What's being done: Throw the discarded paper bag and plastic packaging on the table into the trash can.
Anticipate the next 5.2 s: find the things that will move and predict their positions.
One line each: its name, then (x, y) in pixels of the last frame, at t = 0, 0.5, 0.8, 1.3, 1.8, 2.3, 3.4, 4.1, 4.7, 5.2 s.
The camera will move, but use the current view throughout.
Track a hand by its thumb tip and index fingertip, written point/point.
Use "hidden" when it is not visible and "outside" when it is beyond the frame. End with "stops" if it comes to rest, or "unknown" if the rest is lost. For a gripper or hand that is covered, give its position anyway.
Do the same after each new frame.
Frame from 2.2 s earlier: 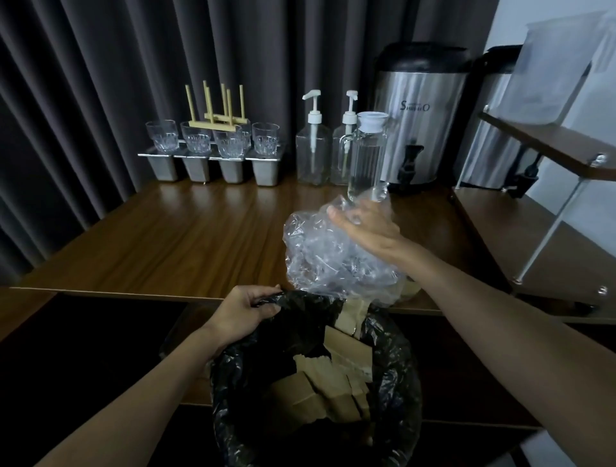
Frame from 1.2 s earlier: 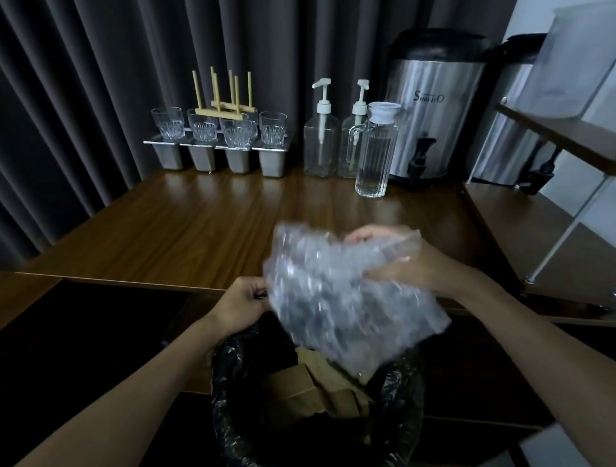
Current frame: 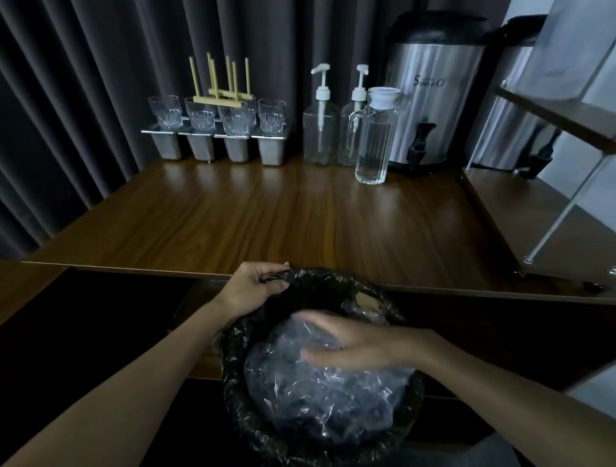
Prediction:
trash can with black liner: (322, 369) (324, 370) (325, 369) (330, 371) (327, 372) (329, 370) (329, 362) (268, 374) (217, 430) (215, 438)
crumpled clear plastic packaging: (324, 376) (315, 374) (318, 367) (320, 361) (311, 369) (307, 368) (317, 363) (264, 384) (201, 437) (202, 437)
left hand: (285, 284)/(292, 268) (286, 283)/(296, 269) (285, 284)/(294, 269) (285, 285)/(291, 269) (285, 284)/(293, 268) (284, 286)/(295, 272) (278, 285)/(288, 272) (155, 375)/(137, 339) outside outside
right hand: (305, 357)/(293, 314) (330, 426)/(289, 342) (305, 403)/(285, 335) (290, 403)/(269, 375) (317, 394)/(304, 327) (300, 388)/(290, 321) (344, 309)/(344, 281) (312, 334)/(308, 323) (230, 393)/(227, 394) (221, 403)/(222, 376)

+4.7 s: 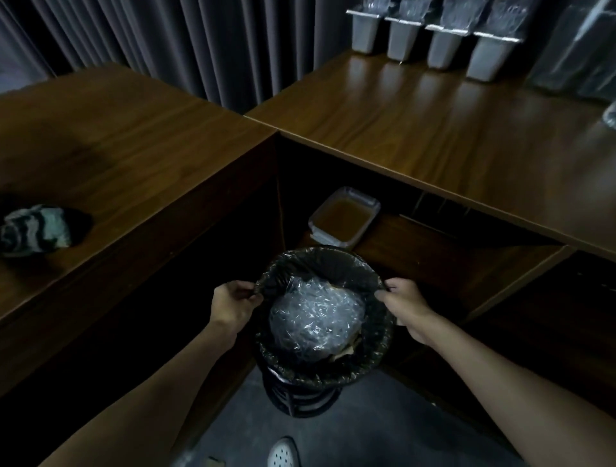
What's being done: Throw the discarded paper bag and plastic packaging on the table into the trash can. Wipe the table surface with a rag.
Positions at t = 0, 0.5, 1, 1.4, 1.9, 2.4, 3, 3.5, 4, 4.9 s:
trash can with black liner: (323, 318) (319, 324) (313, 324) (310, 319) (308, 290) stops
crumpled clear plastic packaging: (317, 316) (313, 317) (309, 316) (307, 313) (305, 301) (305, 301) (305, 301) (305, 301) hidden hidden
green rag: (35, 230) (35, 230) (35, 230) (35, 230) (35, 230) (50, 231) (147, 150) (196, 161) (172, 133) (127, 111)
left hand: (263, 298)/(257, 291) (259, 309)/(260, 297) (254, 307)/(250, 296) (258, 299)/(246, 288) (173, 225)/(185, 222) (22, 238)/(18, 210) (95, 137)/(101, 139) (189, 158)/(181, 157) (96, 96)/(101, 103) (45, 103)/(55, 82)
right hand: (376, 293)/(373, 293) (359, 297)/(362, 277) (352, 300)/(358, 276) (357, 287)/(360, 262) (269, 217)/(263, 198) (39, 224)/(61, 204) (165, 120)/(160, 118) (199, 157)/(190, 144) (169, 107)/(183, 111) (170, 71)/(176, 73)

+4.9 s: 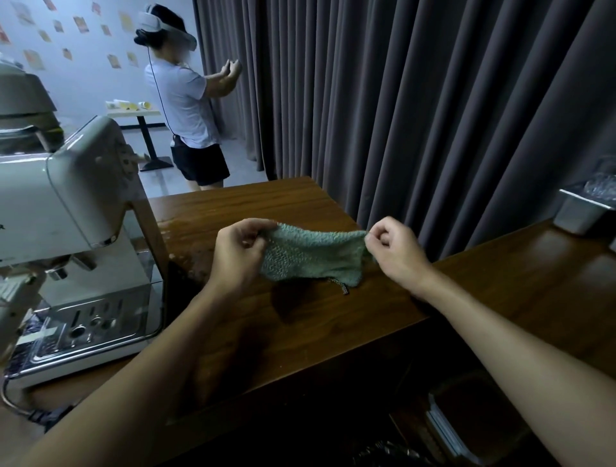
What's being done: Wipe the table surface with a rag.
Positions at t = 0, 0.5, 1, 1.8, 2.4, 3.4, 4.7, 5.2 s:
green rag: (313, 255) (317, 294) (324, 295) (327, 291) (324, 269) (322, 287) (313, 302) (292, 305)
left hand: (260, 238)/(276, 227) (299, 300)/(283, 301) (301, 312)/(298, 307) (283, 276)/(287, 273) (265, 209)/(268, 212) (276, 304)/(282, 300) (322, 287)/(302, 263) (287, 305)/(282, 284)
right hand: (365, 235)/(370, 241) (358, 300)/(353, 292) (367, 292)/(366, 290) (386, 264)/(385, 256) (384, 223)/(380, 217) (370, 305)/(366, 301) (337, 269)/(329, 253) (295, 313)/(294, 297)

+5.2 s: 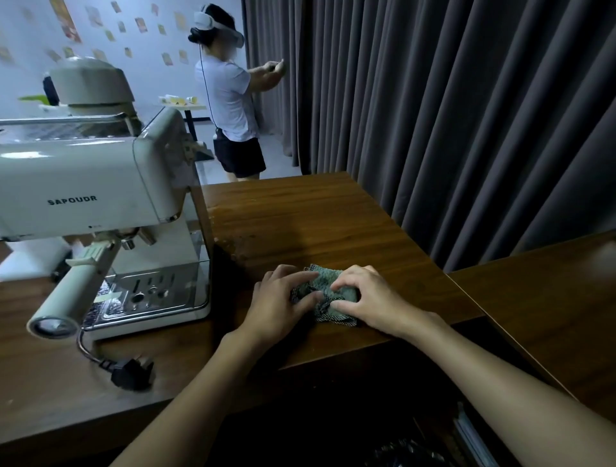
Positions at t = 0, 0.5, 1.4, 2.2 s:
green rag: (325, 294) (327, 295) (283, 331) (284, 333)
left hand: (322, 292)/(318, 272) (315, 295)/(317, 284) (274, 350)/(264, 321) (275, 332)/(268, 306)
right hand: (329, 301)/(329, 286) (328, 306)/(329, 280) (297, 351)/(285, 311) (314, 342)/(313, 306)

